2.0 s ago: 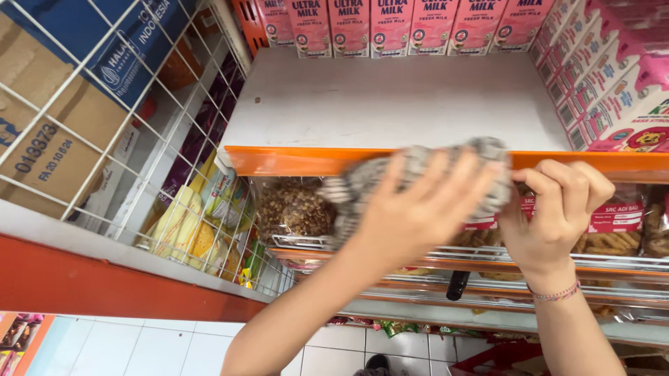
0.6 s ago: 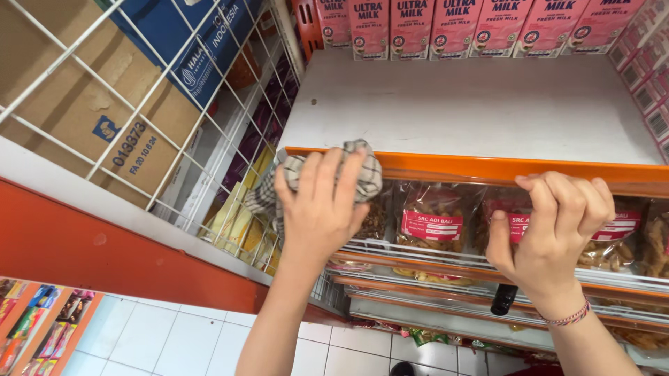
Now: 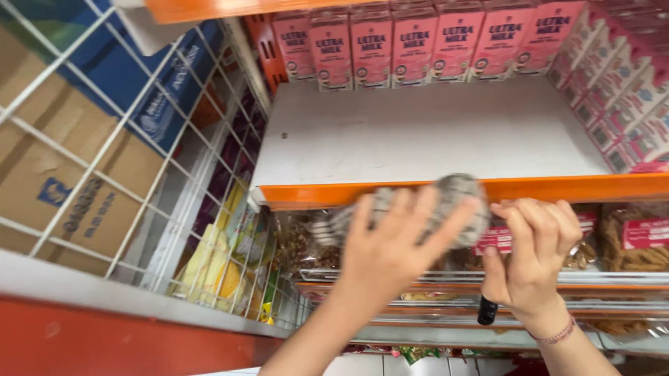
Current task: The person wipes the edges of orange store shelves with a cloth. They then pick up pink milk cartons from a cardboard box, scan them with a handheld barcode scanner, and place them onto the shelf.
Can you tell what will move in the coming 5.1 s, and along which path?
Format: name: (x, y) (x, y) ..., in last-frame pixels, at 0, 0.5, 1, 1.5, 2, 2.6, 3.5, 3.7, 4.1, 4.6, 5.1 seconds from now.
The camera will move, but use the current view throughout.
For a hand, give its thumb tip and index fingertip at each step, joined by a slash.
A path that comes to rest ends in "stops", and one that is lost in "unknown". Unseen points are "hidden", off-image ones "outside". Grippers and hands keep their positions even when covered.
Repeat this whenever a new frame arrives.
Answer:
checkered cloth: (413, 216) (485, 213) (633, 180) outside outside outside outside (666, 269) (660, 264) (649, 272) (636, 267)
left hand: (436, 229)/(472, 200) (534, 226)/(568, 190) outside outside outside outside outside outside outside outside (665, 282)/outside
right hand: (484, 240)/(500, 205) (585, 240)/(596, 194) outside outside outside outside outside outside outside outside outside

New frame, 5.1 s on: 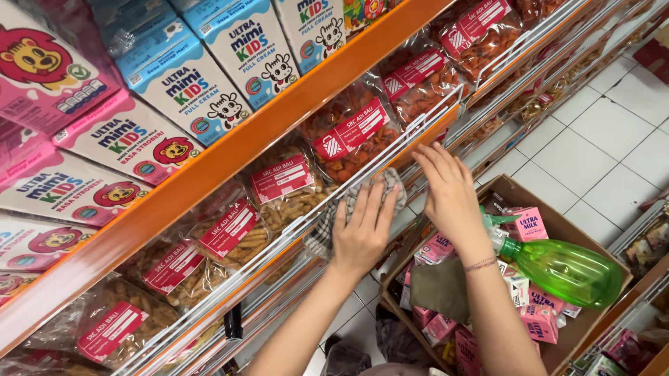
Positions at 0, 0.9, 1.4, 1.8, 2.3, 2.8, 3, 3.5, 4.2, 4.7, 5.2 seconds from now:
checkered cloth: (353, 212) (420, 185) (343, 224) (282, 254) (203, 327) (132, 371) outside outside (287, 313) (471, 293) (434, 317)
left hand: (382, 210)/(388, 183) (454, 166)/(444, 143) (360, 214)/(351, 190) (279, 247)/(270, 231) (175, 332)/(166, 318) outside outside outside outside/(188, 339) (435, 345)/(438, 297) (448, 302)/(451, 289)
right hand: (435, 188)/(417, 153) (487, 186)/(480, 154) (401, 209)/(387, 184) (311, 241)/(288, 218) (197, 319)/(160, 313) outside outside outside outside/(253, 298) (452, 339)/(496, 315) (436, 353)/(453, 319)

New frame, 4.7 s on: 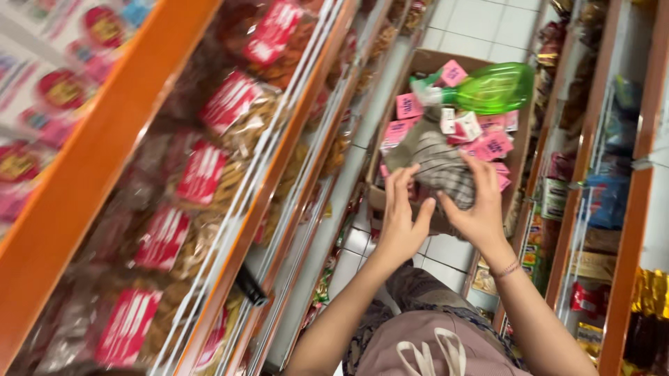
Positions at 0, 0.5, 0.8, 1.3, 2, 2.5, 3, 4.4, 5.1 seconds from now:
checkered cloth: (443, 169) (433, 203) (466, 231) stops
green spray bottle: (484, 90) (484, 90) (484, 90) (493, 110) (571, 103) outside outside outside outside
olive green cloth: (410, 146) (410, 146) (410, 146) (410, 146) (410, 146) (410, 146) (410, 146) (410, 146) (444, 164)
left hand: (431, 201)/(415, 163) (428, 178)/(425, 169) (444, 167)/(417, 145) (419, 146)/(405, 136) (480, 108)/(485, 121) (646, 180)/(633, 198) outside (606, 145)/(619, 127) (435, 174)/(423, 157)
right hand: (442, 195)/(463, 155) (438, 218)/(437, 185) (470, 179)/(468, 161) (458, 143)/(454, 107) (525, 144)/(556, 111) outside outside (633, 176)/(657, 157) (512, 181)/(521, 152)

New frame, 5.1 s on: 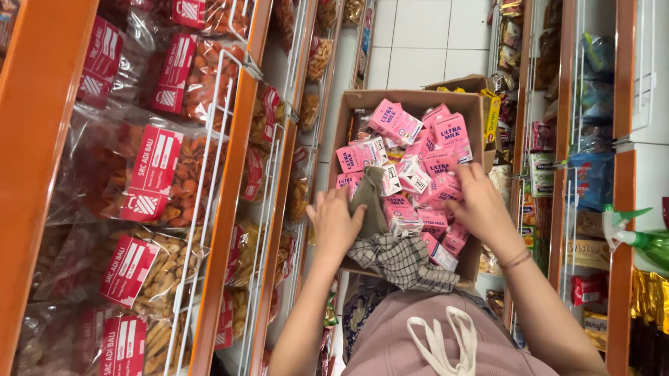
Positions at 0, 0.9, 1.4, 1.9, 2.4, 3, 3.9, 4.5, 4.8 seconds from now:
checkered cloth: (402, 261) (402, 261) (402, 261) (402, 261) (402, 261) (402, 261) (386, 253) (413, 217) (430, 233)
olive green cloth: (368, 198) (412, 160) (448, 212) (412, 173) (377, 194) (417, 175) (354, 169) stops
pink Ultra Milk carton: (446, 190) (425, 204) (439, 169) (430, 214) (429, 197) (442, 200) (457, 189) (430, 188) (419, 184)
left hand: (363, 208)/(348, 189) (422, 193)/(408, 157) (421, 249)/(432, 213) (412, 212)/(406, 178) (371, 218)/(375, 189) (403, 225)/(401, 191) (416, 269)/(378, 229) (431, 248)/(387, 204) (418, 262)/(408, 229)
right hand: (447, 204)/(451, 170) (439, 181)/(418, 175) (466, 169)/(435, 152) (428, 197)/(417, 177) (454, 171)/(429, 163) (437, 209)/(425, 167) (464, 175)/(443, 173) (430, 218)/(420, 159) (433, 183)/(413, 151)

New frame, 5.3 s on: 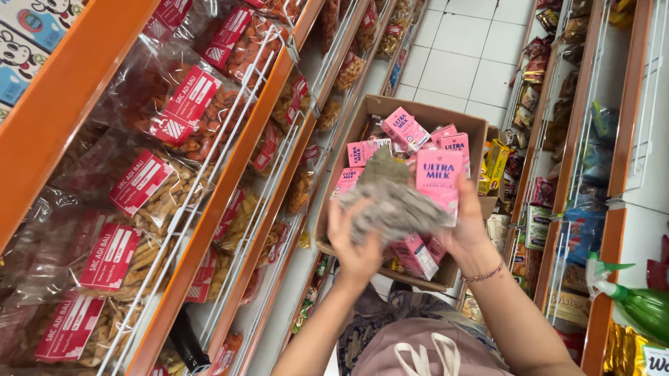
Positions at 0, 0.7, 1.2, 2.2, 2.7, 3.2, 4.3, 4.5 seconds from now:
checkered cloth: (395, 209) (377, 182) (394, 184) (336, 205) stops
pink Ultra Milk carton: (439, 185) (414, 198) (419, 201) (301, 240) (234, 295) (226, 281) (350, 202) (367, 200)
black handheld barcode scanner: (188, 343) (188, 343) (188, 343) (188, 343) (176, 326) (191, 336) (331, 286) (346, 290)
left hand: (376, 226)/(372, 194) (368, 205)/(360, 164) (392, 201)/(384, 164) (284, 290)/(257, 281) (179, 324)/(158, 339) (198, 354)/(186, 344) (349, 312)/(332, 287) (362, 313)/(342, 284)
right hand: (465, 173)/(424, 165) (429, 174)/(413, 175) (412, 207)/(405, 183) (304, 235)/(291, 219) (232, 294)/(226, 279) (225, 278)/(221, 265) (350, 204)/(356, 181) (367, 202)/(373, 178)

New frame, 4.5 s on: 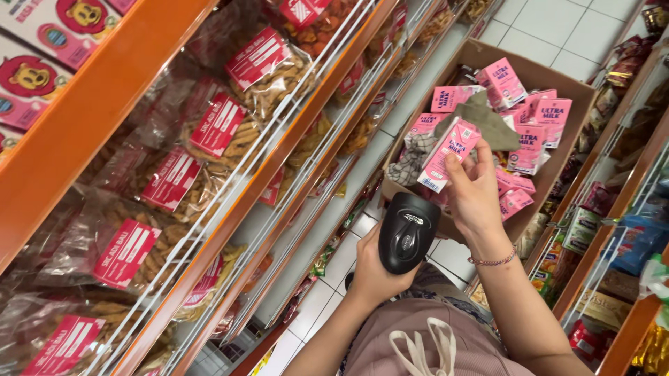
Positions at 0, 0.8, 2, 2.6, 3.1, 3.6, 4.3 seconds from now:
pink Ultra Milk carton: (450, 155) (399, 161) outside outside outside outside hidden
black handheld barcode scanner: (407, 233) (343, 240) outside outside outside outside (379, 202)
left hand: (421, 254)/(409, 224) (376, 271)/(342, 208) outside outside outside outside (402, 230)/(392, 199)
right hand: (450, 156)/(460, 135) (413, 157)/(396, 130) outside (11, 257)/outside outside outside (443, 160)/(452, 142)

